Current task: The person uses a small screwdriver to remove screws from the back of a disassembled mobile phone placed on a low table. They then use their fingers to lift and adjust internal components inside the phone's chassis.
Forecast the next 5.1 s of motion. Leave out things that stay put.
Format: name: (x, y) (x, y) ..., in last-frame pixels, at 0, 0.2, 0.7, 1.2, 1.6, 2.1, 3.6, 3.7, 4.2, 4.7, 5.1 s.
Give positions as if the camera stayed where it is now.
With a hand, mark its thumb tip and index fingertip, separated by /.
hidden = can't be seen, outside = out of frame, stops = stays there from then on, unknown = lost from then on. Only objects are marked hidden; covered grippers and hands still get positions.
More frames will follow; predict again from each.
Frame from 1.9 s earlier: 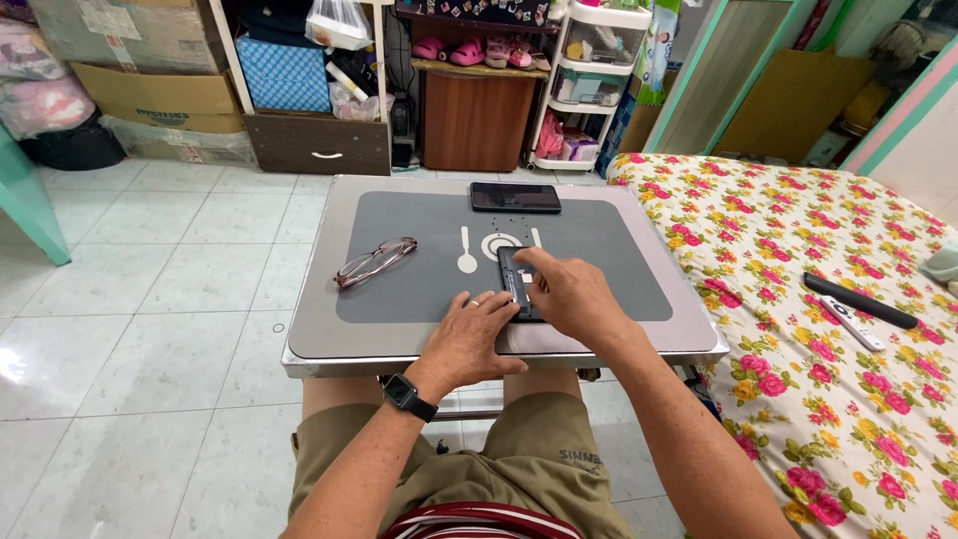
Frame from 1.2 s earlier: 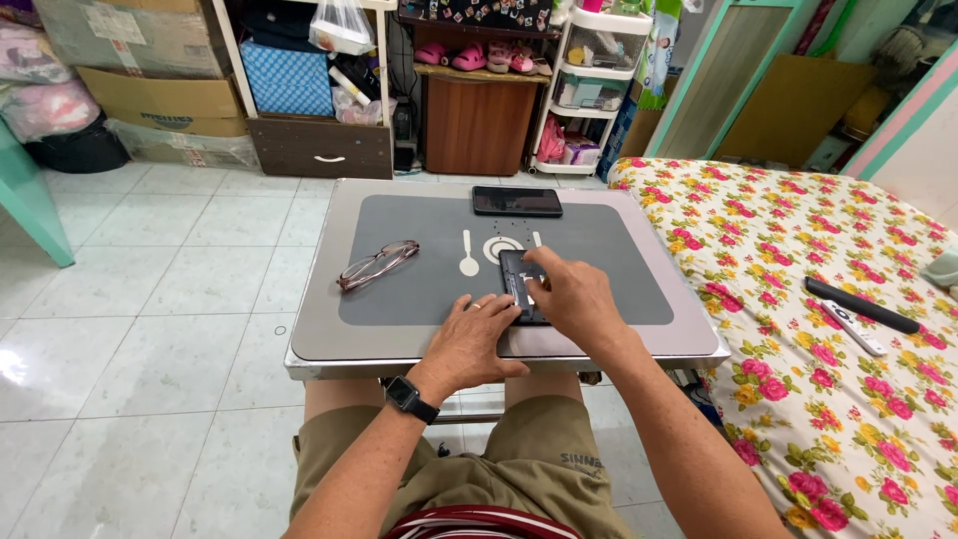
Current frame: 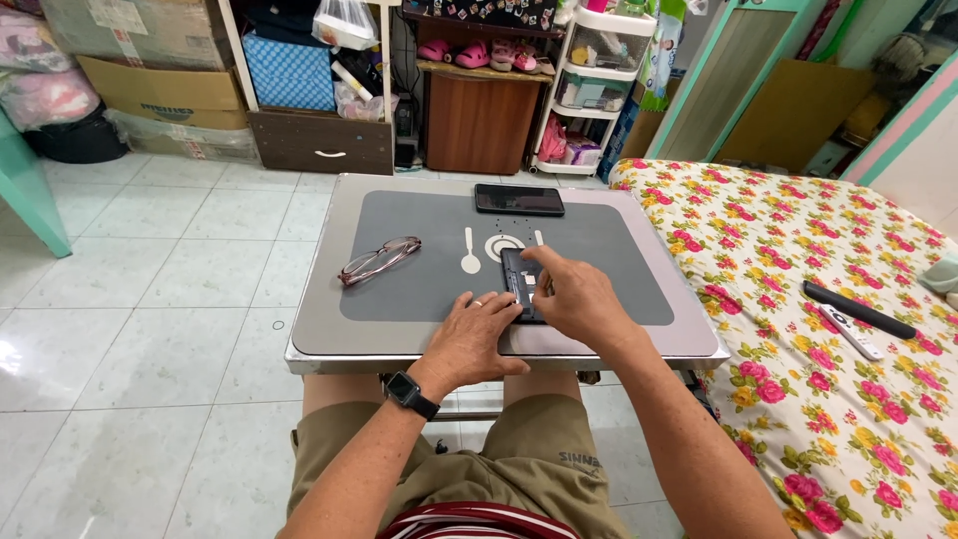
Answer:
left hand: (535, 371)/(522, 310) (535, 372)/(523, 309) (532, 372)/(521, 310) (533, 372)/(522, 309) (532, 372)/(521, 310) (531, 371)/(522, 309) (534, 373)/(521, 310) (535, 373)/(522, 309) (540, 370)/(535, 283) (534, 368)/(522, 312) (534, 366)/(522, 312)
right hand: (541, 291)/(524, 259) (539, 282)/(526, 259) (543, 281)/(535, 262) (541, 290)/(527, 261) (543, 291)/(536, 259) (545, 286)/(544, 264) (543, 295)/(524, 264) (542, 294)/(524, 264) (534, 285)/(535, 253) (540, 285)/(532, 259) (539, 286)/(529, 259)

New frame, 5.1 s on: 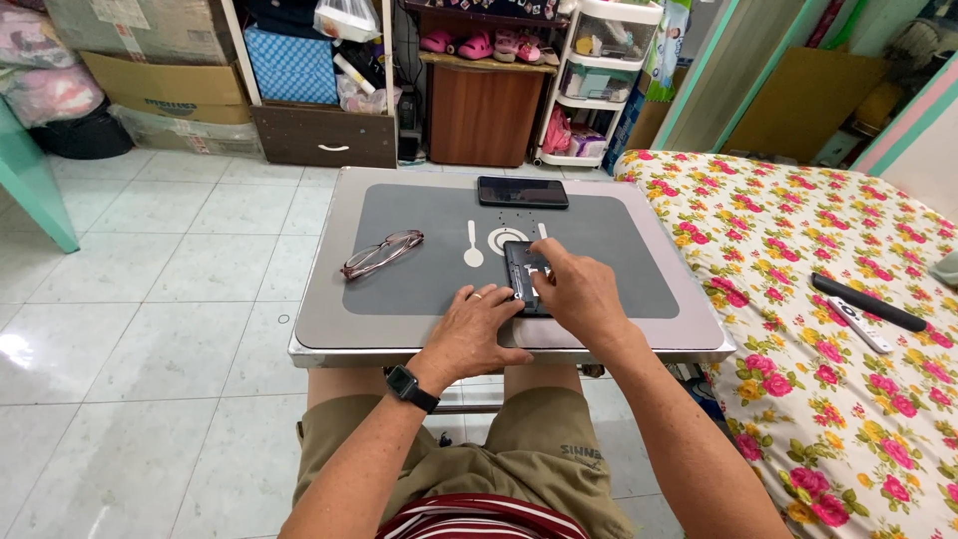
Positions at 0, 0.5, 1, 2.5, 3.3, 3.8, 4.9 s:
left hand: (537, 360)/(525, 306) (538, 358)/(526, 305) (538, 360)/(525, 305) (535, 357)/(529, 312) (536, 359)/(529, 312) (536, 359)/(529, 312) (540, 364)/(543, 291)

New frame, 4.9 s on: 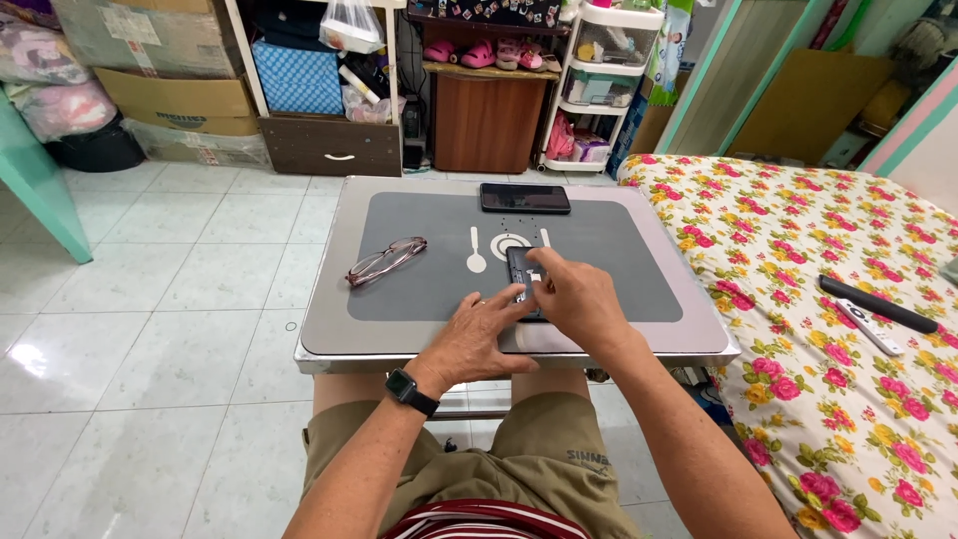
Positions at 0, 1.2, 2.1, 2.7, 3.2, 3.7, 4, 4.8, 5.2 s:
left hand: (542, 368)/(544, 295) (533, 360)/(529, 319) (537, 362)/(534, 305) (539, 363)/(533, 324) (539, 363)/(517, 338) (542, 369)/(540, 308) (544, 369)/(542, 311) (534, 370)/(531, 301) (535, 372)/(528, 303)

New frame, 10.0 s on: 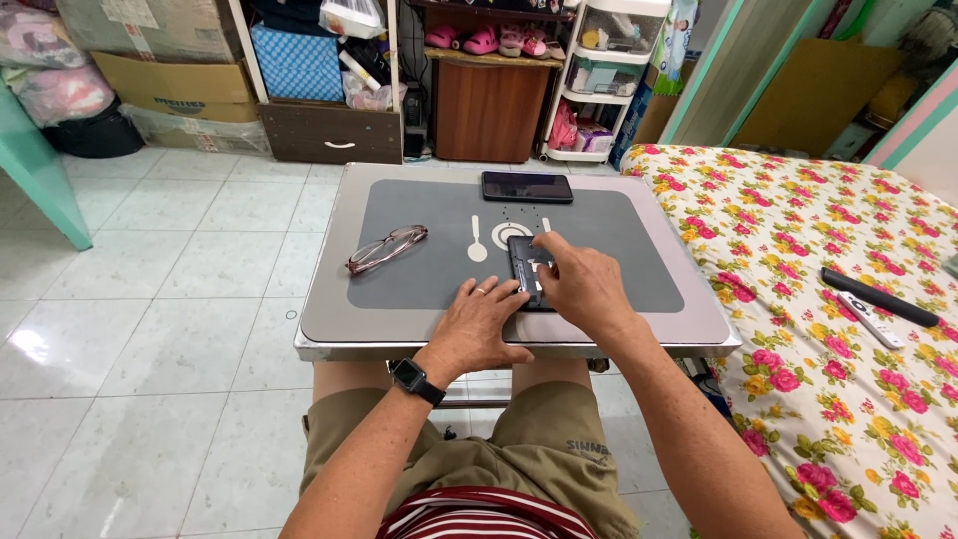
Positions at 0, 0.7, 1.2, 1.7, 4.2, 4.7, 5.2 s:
left hand: (534, 359)/(530, 297) (533, 360)/(530, 297) (532, 358)/(530, 296) (535, 361)/(529, 296) (547, 364)/(532, 376) (526, 323)/(527, 298) (541, 355)/(521, 297)

